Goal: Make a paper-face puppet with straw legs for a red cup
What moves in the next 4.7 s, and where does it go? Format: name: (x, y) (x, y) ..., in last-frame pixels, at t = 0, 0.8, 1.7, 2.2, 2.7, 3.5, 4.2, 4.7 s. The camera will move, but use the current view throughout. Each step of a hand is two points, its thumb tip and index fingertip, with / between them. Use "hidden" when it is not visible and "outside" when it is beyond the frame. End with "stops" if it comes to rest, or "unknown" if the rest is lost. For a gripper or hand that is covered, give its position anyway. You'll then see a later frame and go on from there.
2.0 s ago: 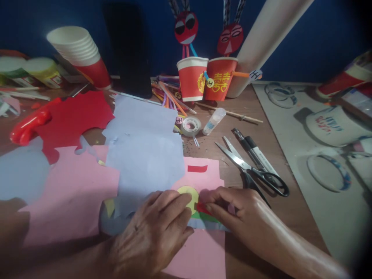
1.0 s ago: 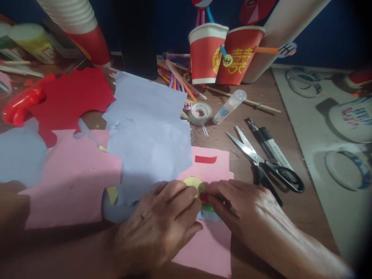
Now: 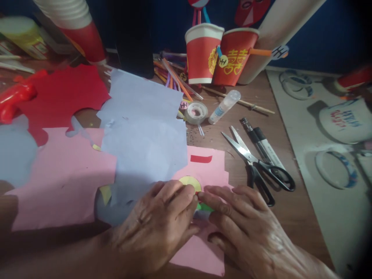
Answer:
red paper ear strip: (199, 196) (206, 198) (206, 198) (206, 198) (206, 198) (206, 198) (206, 198) (207, 202)
red paper ear strip: (201, 159) (199, 158) (204, 185) (202, 187) (200, 186) (202, 187) (205, 185) (206, 189)
left hand: (197, 221)/(200, 205) (197, 225)/(196, 208) (198, 223)/(197, 207) (197, 223)/(197, 205) (197, 221)/(197, 203) (196, 223)/(197, 203) (198, 222)/(198, 205) (188, 212)/(199, 204)
right hand: (210, 228)/(208, 224) (206, 157)/(203, 156) (207, 177)/(212, 186) (205, 178)/(209, 185) (204, 178)/(212, 188) (205, 179)/(205, 186) (212, 214)/(208, 212) (218, 206)/(209, 202)

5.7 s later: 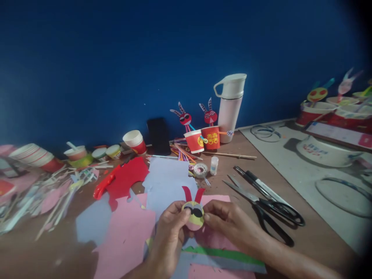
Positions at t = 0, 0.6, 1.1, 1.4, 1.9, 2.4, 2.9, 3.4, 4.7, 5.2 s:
left hand: (192, 207)/(190, 211) (183, 211)/(192, 212) (191, 218)/(191, 227) (190, 219)/(193, 226) (186, 216)/(191, 226) (188, 216)/(190, 227) (186, 212)/(190, 229) (197, 230)/(197, 237) (193, 219)/(196, 236) (190, 214)/(194, 225)
right hand: (205, 215)/(205, 223) (203, 212)/(211, 224) (204, 216)/(213, 233) (206, 225)/(216, 238) (204, 224)/(214, 236) (208, 211)/(217, 235) (207, 212)/(217, 235) (206, 212)/(216, 235) (204, 220)/(214, 235) (202, 226)/(212, 241)

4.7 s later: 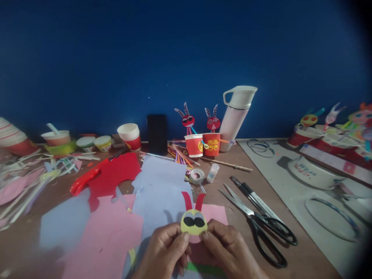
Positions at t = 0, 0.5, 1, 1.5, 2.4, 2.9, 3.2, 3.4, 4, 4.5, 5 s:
red paper ear strip: (200, 201) (197, 206) (197, 206) (198, 204) (195, 197) stops
left hand: (190, 231)/(189, 250) (186, 224)/(188, 236) (182, 223)/(187, 239) (178, 218)/(184, 240) (183, 226)/(182, 231) (182, 221)/(180, 229) (182, 220)/(181, 230) (183, 221)/(181, 230) (182, 221)/(180, 232) (182, 221)/(179, 231) (181, 220)/(182, 229)
right hand: (201, 232)/(209, 250) (199, 239)/(207, 257) (198, 238)/(208, 258) (200, 235)/(210, 256) (207, 218)/(205, 242) (207, 220)/(204, 241) (201, 222)/(200, 232) (198, 222)/(203, 231) (198, 219)/(204, 230) (200, 221)/(205, 230) (199, 223)/(204, 231)

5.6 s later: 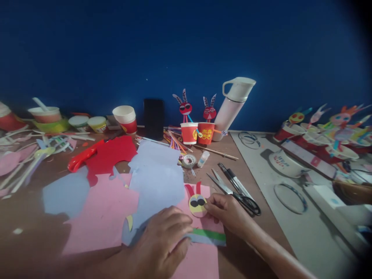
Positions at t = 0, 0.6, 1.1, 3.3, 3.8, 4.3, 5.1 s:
white marker pen: (239, 184) (239, 182) (240, 182) (253, 228) (243, 205) (240, 217) (224, 221)
left hand: (187, 237)/(196, 233) (197, 243)/(199, 234) (188, 235)/(196, 237) unknown
right hand: (205, 204)/(210, 214) (236, 183)/(233, 184) (241, 176)/(241, 178) (241, 242)/(240, 248) (249, 231)/(233, 190) (223, 208)/(217, 208) (209, 217)/(206, 213)

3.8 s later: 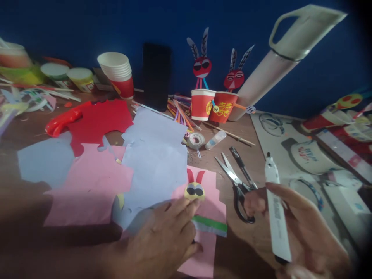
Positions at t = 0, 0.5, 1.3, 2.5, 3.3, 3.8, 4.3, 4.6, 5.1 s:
white marker pen: (277, 213) (258, 219) (230, 215) (229, 213) (235, 209) (232, 212) (238, 208) (230, 211) (228, 211)
left hand: (202, 249)/(192, 227) (201, 242)/(191, 226) stops
right hand: (285, 256)/(262, 189) (236, 204)/(225, 202) (212, 208)/(209, 203) (209, 202)/(208, 202) (214, 199)/(214, 200) (211, 202)/(210, 202) (216, 198)/(216, 198) (211, 202)/(211, 203) (209, 202)/(208, 202)

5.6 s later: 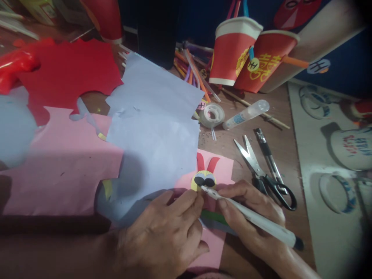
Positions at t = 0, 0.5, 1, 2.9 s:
yellow round paper face: (203, 184) (204, 184) (205, 183) (229, 213)
white marker pen: (252, 216) (288, 204) (307, 193) (313, 244)
right hand: (223, 199)/(222, 199) (253, 186)/(259, 179) (275, 176)/(275, 176) (295, 243)/(277, 237)

